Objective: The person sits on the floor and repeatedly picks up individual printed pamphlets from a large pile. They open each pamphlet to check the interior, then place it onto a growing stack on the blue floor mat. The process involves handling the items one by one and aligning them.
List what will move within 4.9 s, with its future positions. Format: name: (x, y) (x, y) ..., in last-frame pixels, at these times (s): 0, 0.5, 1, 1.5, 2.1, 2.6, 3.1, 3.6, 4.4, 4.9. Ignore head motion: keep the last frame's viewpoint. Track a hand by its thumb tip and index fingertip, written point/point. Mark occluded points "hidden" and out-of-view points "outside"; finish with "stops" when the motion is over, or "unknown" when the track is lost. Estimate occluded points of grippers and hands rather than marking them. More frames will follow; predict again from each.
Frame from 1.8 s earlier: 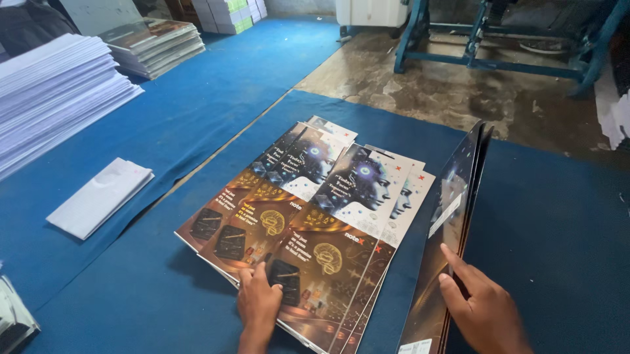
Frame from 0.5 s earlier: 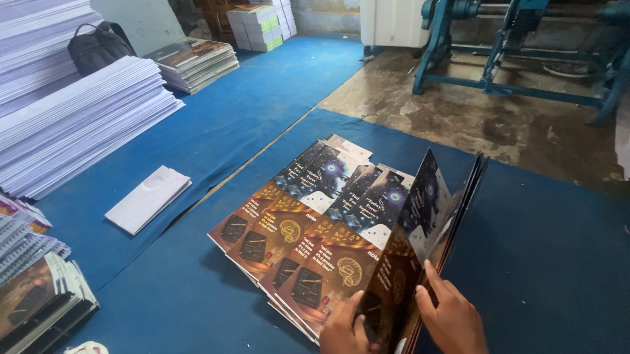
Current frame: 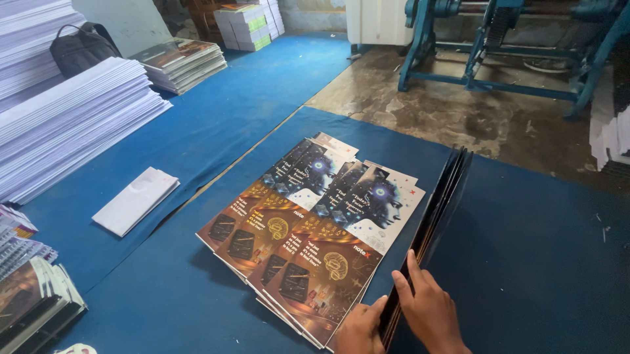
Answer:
brown and blue printed pamphlet: (342, 246) (342, 246) (342, 246) (342, 246) (342, 246) (350, 251) (365, 248) (384, 249) (415, 249) hidden
left hand: (371, 325)/(384, 298) (375, 336)/(392, 307) (387, 326)/(390, 313) (320, 295)/(314, 288) (306, 296)/(282, 263) (300, 293)/(292, 272) (315, 291)/(313, 275) (339, 297)/(338, 275) (377, 315)/(384, 291) (388, 323)/(395, 299)
right hand: (398, 273)/(413, 254) (399, 274)/(422, 242) (402, 279)/(408, 256) (405, 280)/(413, 257) (402, 278)/(412, 256) (401, 279)/(411, 254) (402, 279)/(411, 254) (404, 278)/(412, 255) (401, 274)/(416, 253) (404, 272)/(420, 244)

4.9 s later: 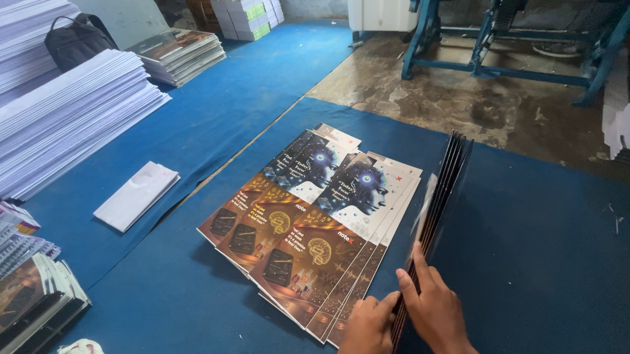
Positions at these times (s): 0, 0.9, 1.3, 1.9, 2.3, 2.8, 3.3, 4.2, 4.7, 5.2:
brown and blue printed pamphlet: (327, 232) (327, 232) (325, 229) (339, 235) (355, 240) (369, 238) (387, 241) (408, 238) hidden hidden
left hand: (388, 320)/(395, 295) (304, 263)/(299, 256) (284, 273)/(262, 246) (299, 281)/(281, 258) (310, 285)/(300, 264) (323, 287)/(316, 262) (347, 295)/(350, 264) (380, 320)/(391, 279) (391, 314)/(390, 299) (307, 282)/(292, 264)
right hand: (404, 270)/(420, 239) (410, 272)/(412, 263) (409, 272)/(410, 263) (406, 272)/(409, 259) (407, 272)/(409, 259) (406, 273)/(410, 258) (407, 272)/(411, 254) (408, 269)/(407, 248) (408, 267)/(413, 253) (402, 268)/(414, 254)

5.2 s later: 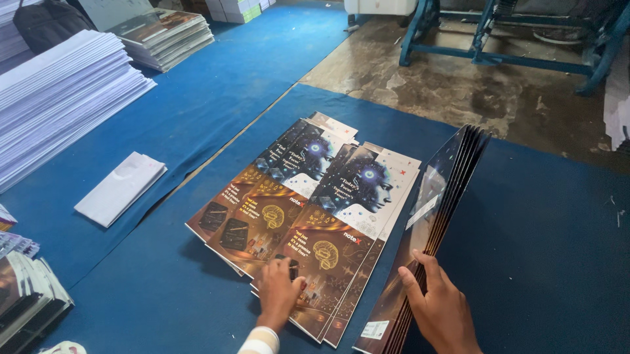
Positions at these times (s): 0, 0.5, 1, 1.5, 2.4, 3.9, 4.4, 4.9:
bundle of glossy printed pamphlets: (430, 234) (430, 233) (430, 234) (432, 234) (434, 236) (438, 234) (452, 232) (454, 234)
brown and blue printed pamphlet: (333, 235) (335, 235) (342, 242) (360, 240) (398, 244) hidden hidden hidden
left hand: (303, 281)/(287, 262) (298, 285)/(272, 260) (298, 284)/(287, 259) (313, 282)/(308, 255) (356, 304)/(361, 268) (407, 326)/(408, 305) (417, 330)/(412, 320) (416, 326)/(407, 319)
right hand: (405, 269)/(417, 254) (404, 270)/(418, 256) (404, 271)/(416, 256) (403, 270)/(416, 254) (405, 272)/(417, 253) (434, 243)/(446, 212) (449, 248)/(465, 216) (441, 249)/(454, 221)

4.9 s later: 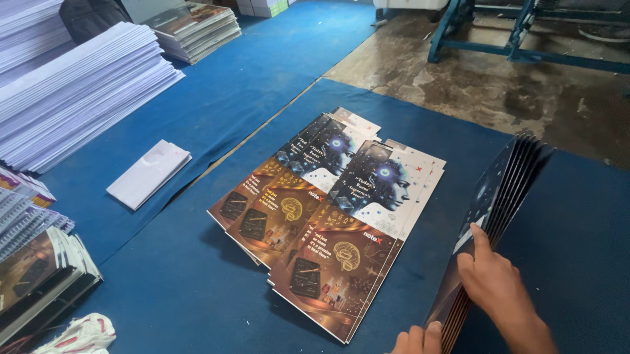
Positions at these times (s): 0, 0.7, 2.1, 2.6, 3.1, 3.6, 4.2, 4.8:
brown and blue printed pamphlet: (352, 235) (352, 235) (395, 250) (408, 248) (442, 247) (467, 247) hidden hidden
left hand: (436, 333)/(428, 325) (341, 272)/(330, 262) (348, 284)/(342, 254) (360, 286)/(356, 250) (395, 299)/(404, 265) (439, 311)/(442, 282) (449, 320)/(447, 290) (430, 301)/(432, 304)
right hand: (468, 255)/(483, 227) (468, 262)/(485, 233) (465, 257)/(478, 228) (465, 257)/(480, 226) (467, 260)/(482, 228) (451, 245)/(480, 226) (469, 255)/(465, 250) (475, 257)/(476, 241)

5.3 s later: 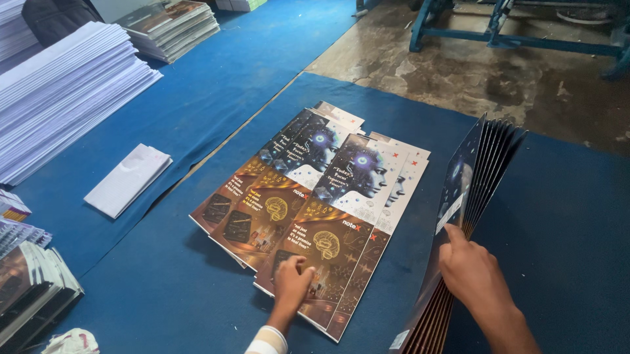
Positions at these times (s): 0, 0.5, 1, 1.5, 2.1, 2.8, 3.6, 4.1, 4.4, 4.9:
brown and blue printed pamphlet: (332, 224) (331, 224) (337, 227) (361, 228) (384, 229) (417, 234) (443, 236) (446, 232) hidden hidden
left hand: (311, 269)/(302, 260) (304, 269)/(279, 243) (309, 272)/(279, 239) (318, 269)/(306, 239) (340, 274)/(332, 239) (366, 289)/(379, 249) (393, 300)/(416, 262) (399, 310)/(424, 270) (414, 319)/(427, 281) (406, 294)/(410, 298)
right hand: (453, 248)/(455, 230) (453, 247)/(455, 228) (454, 249)/(455, 229) (454, 249)/(455, 229) (453, 247)/(452, 227) (454, 248)/(455, 223) (448, 241)/(451, 211) (441, 238)/(454, 212) (449, 246)/(463, 212) (453, 249)/(466, 218)

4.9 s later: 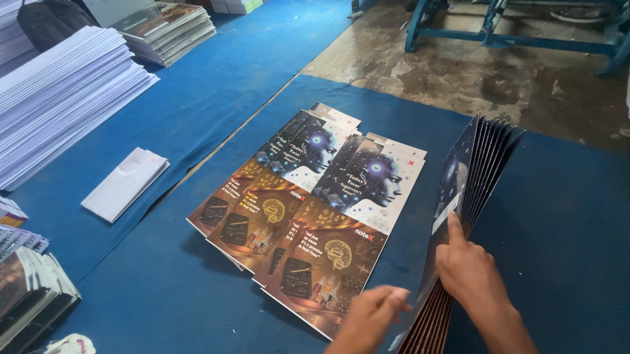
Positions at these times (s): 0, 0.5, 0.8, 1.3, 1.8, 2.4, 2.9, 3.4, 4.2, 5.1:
brown and blue printed pamphlet: (344, 232) (344, 231) (344, 232) (346, 235) (366, 239) (387, 236) (419, 232) (441, 230) hidden hidden
left hand: (402, 296)/(406, 299) (310, 265)/(295, 251) (310, 269)/(290, 252) (311, 271)/(287, 251) (323, 268)/(313, 245) (339, 265)/(340, 245) (376, 282)/(384, 252) (405, 297)/(419, 264) (420, 302)/(424, 284) (330, 259)/(325, 256)
right hand: (448, 250)/(462, 219) (443, 247)/(457, 216) (443, 247)/(457, 214) (443, 249)/(457, 218) (441, 247)/(455, 212) (442, 247)/(455, 213) (439, 239)/(456, 213) (429, 233)/(453, 209) (445, 242)/(457, 216) (444, 243)/(459, 215)

